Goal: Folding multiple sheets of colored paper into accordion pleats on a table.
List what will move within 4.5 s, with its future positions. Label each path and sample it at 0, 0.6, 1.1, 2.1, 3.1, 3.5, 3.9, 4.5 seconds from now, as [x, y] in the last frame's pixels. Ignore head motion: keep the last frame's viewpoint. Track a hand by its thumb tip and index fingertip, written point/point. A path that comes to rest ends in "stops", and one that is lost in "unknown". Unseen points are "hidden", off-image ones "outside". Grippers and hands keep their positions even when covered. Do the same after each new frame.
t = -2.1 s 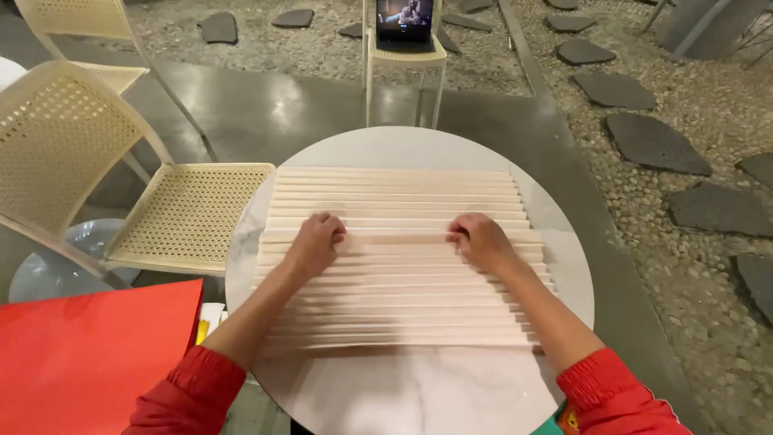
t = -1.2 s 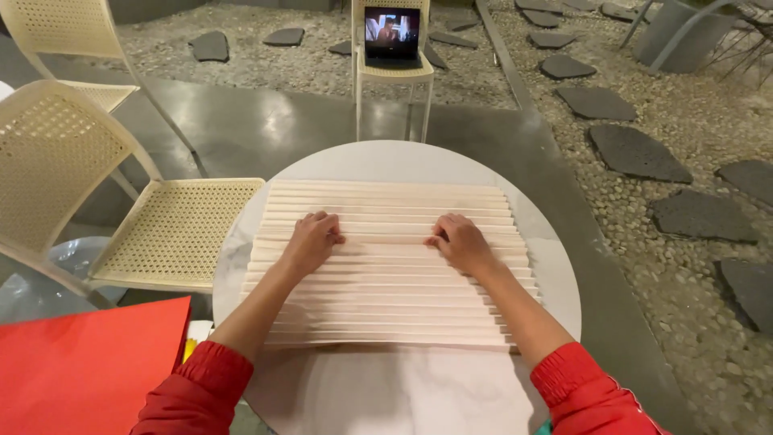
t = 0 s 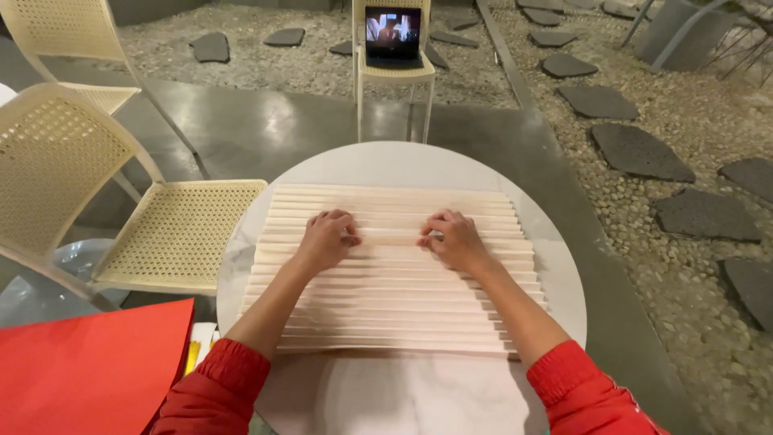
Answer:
cream pleated paper sheet: [391, 261] [393, 266] [395, 270] [396, 276] [396, 278] [398, 274] stops
left hand: [359, 243]/[352, 236] [361, 241]/[355, 234] [376, 249]/[373, 237] [319, 251]/[314, 241] [372, 259]/[361, 236] [372, 250]/[365, 225] [374, 243]/[372, 234] [373, 239]/[370, 234]
right hand: [419, 241]/[425, 235] [417, 237]/[425, 233] [402, 248]/[408, 235] [424, 257]/[428, 238] [420, 259]/[436, 239] [416, 249]/[426, 229] [421, 244]/[413, 229] [401, 241]/[409, 235]

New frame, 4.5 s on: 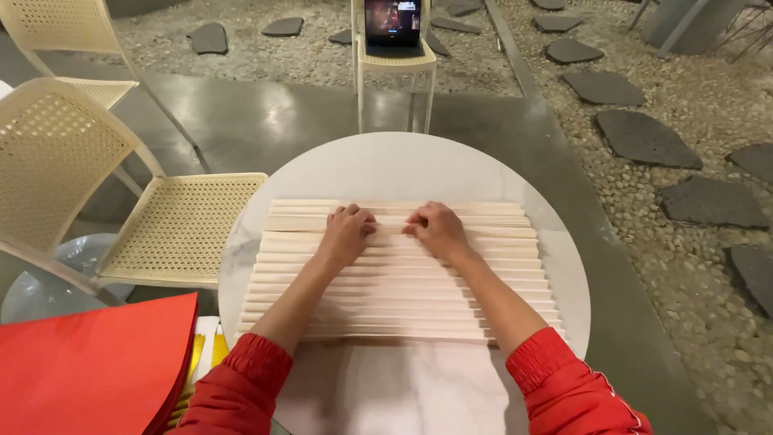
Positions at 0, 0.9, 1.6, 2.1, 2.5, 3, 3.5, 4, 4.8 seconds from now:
left hand: [374, 229]/[371, 224] [320, 231]/[315, 225] [367, 243]/[359, 222] [368, 240]/[359, 220] [369, 236]/[365, 226] [370, 235]/[365, 228] [364, 232]/[362, 224] [363, 243]/[360, 232] [310, 240]/[287, 233]
right hand: [403, 231]/[410, 225] [438, 234]/[444, 219] [434, 247]/[438, 218] [417, 245]/[428, 223] [417, 237]/[432, 220] [414, 239]/[421, 228] [416, 234]/[422, 224] [383, 241]/[385, 234] [379, 241]/[385, 237]

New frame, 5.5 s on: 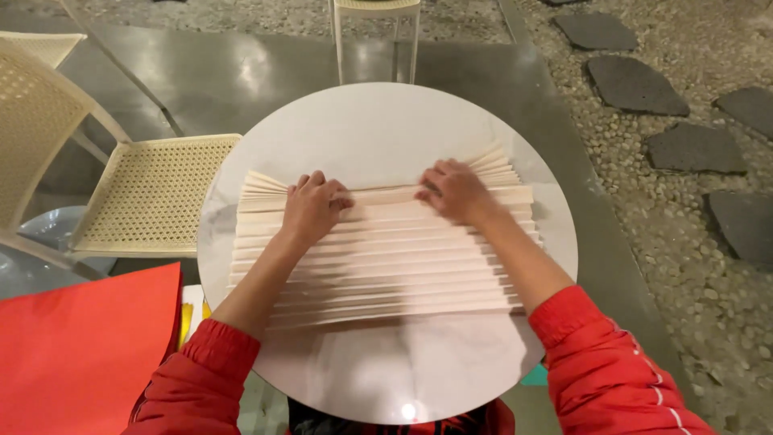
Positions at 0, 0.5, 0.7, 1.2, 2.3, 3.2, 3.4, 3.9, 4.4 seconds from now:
cream pleated paper sheet: [384, 234] [391, 235] [386, 235] [388, 231] [391, 237] [391, 233] [391, 237] [387, 217] [366, 222]
left hand: [351, 203]/[344, 194] [344, 202]/[337, 193] [342, 201]/[337, 192] [308, 200]/[303, 190] [327, 232]/[323, 206] [320, 222]/[320, 204] [314, 224]/[307, 194] [359, 220]/[364, 189] [409, 231]/[410, 204]
right hand: [416, 196]/[425, 186] [460, 202]/[461, 183] [464, 206]/[465, 183] [465, 188]/[470, 179] [456, 219]/[454, 175] [535, 180]/[533, 190] [597, 171]/[545, 174] [558, 163]/[523, 162] [549, 165]/[546, 159]

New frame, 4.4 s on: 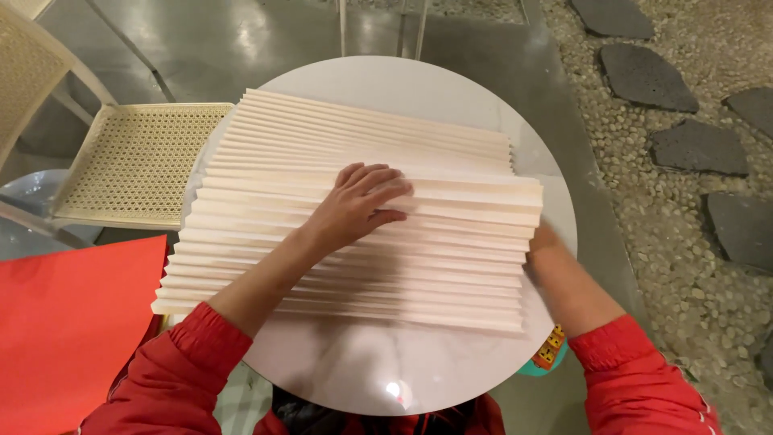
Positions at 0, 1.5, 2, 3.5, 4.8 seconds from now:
cream pleated paper sheet: [362, 205] [376, 191] [377, 189] [366, 193] [372, 175]
left hand: [408, 218]/[410, 189] [359, 193]/[353, 191] [358, 191]/[354, 190] [233, 190]/[233, 193] [364, 232]/[355, 196]
right hand: [557, 156]/[555, 149] [376, 197]/[377, 189] [375, 193]/[382, 190] [413, 203]/[418, 185] [394, 229]/[396, 196]

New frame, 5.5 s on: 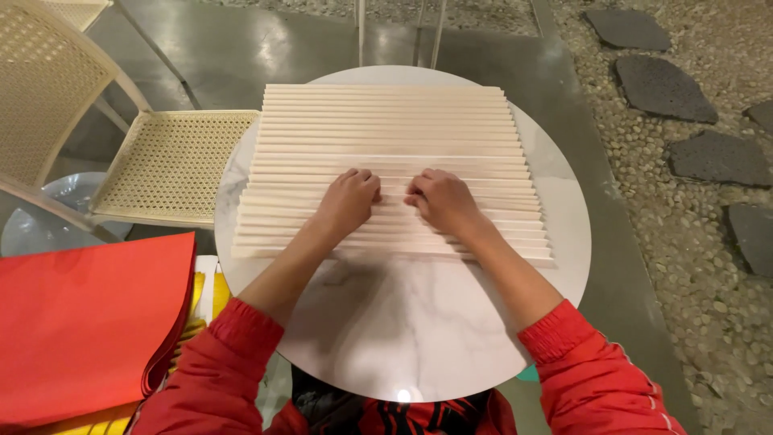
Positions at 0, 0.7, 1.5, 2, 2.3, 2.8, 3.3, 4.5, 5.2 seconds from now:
cream pleated paper sheet: [389, 168] [396, 163] [402, 165] [418, 164] [419, 167] [394, 167] [385, 166] [386, 156] [387, 155]
left hand: [376, 198]/[372, 195] [382, 188]/[378, 188] [340, 184]/[341, 183] [292, 190]/[293, 184] [283, 191]/[285, 186] [396, 193]/[392, 192] [380, 188]/[382, 194] [375, 223]/[371, 195] [372, 219]/[369, 199]
right hand: [407, 201]/[413, 195] [400, 186]/[404, 185] [407, 186]/[413, 184] [416, 185]/[423, 183] [419, 185]/[425, 185] [424, 194]/[427, 190] [449, 194]/[455, 190] [408, 223]/[409, 193] [408, 219]/[409, 199]

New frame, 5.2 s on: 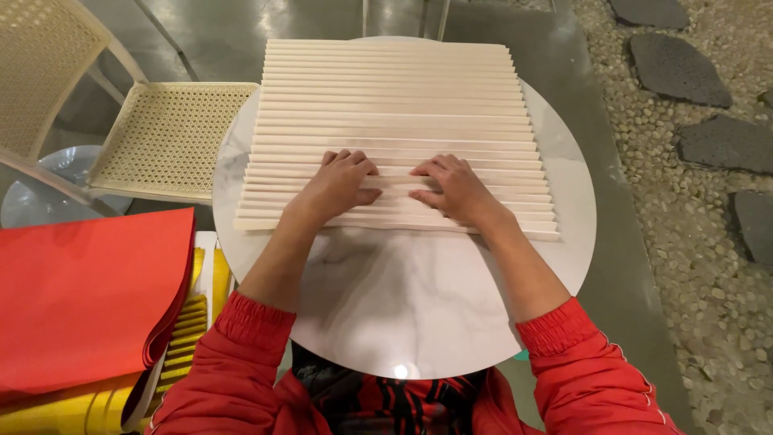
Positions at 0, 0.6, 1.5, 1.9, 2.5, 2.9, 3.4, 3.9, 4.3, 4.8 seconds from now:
cream pleated paper sheet: [393, 132] [398, 129] [407, 130] [409, 133] [409, 134] [408, 133] [408, 128] [411, 134] [415, 135] [418, 138]
left hand: [376, 198]/[373, 177] [371, 168]/[374, 169] [382, 164]/[383, 170] [388, 196]/[394, 180] [391, 201]/[397, 182] [386, 190]/[379, 173] [383, 174]/[377, 173] [390, 172]/[383, 172] [372, 165]/[363, 165] [291, 167]/[291, 168]
right hand: [413, 199]/[415, 178] [372, 256]/[360, 253] [383, 211]/[375, 181] [412, 190]/[412, 184] [418, 194]/[418, 187] [418, 202]/[421, 176] [407, 181]/[414, 176] [407, 178]/[415, 175] [411, 178]/[421, 173] [413, 183]/[421, 180]

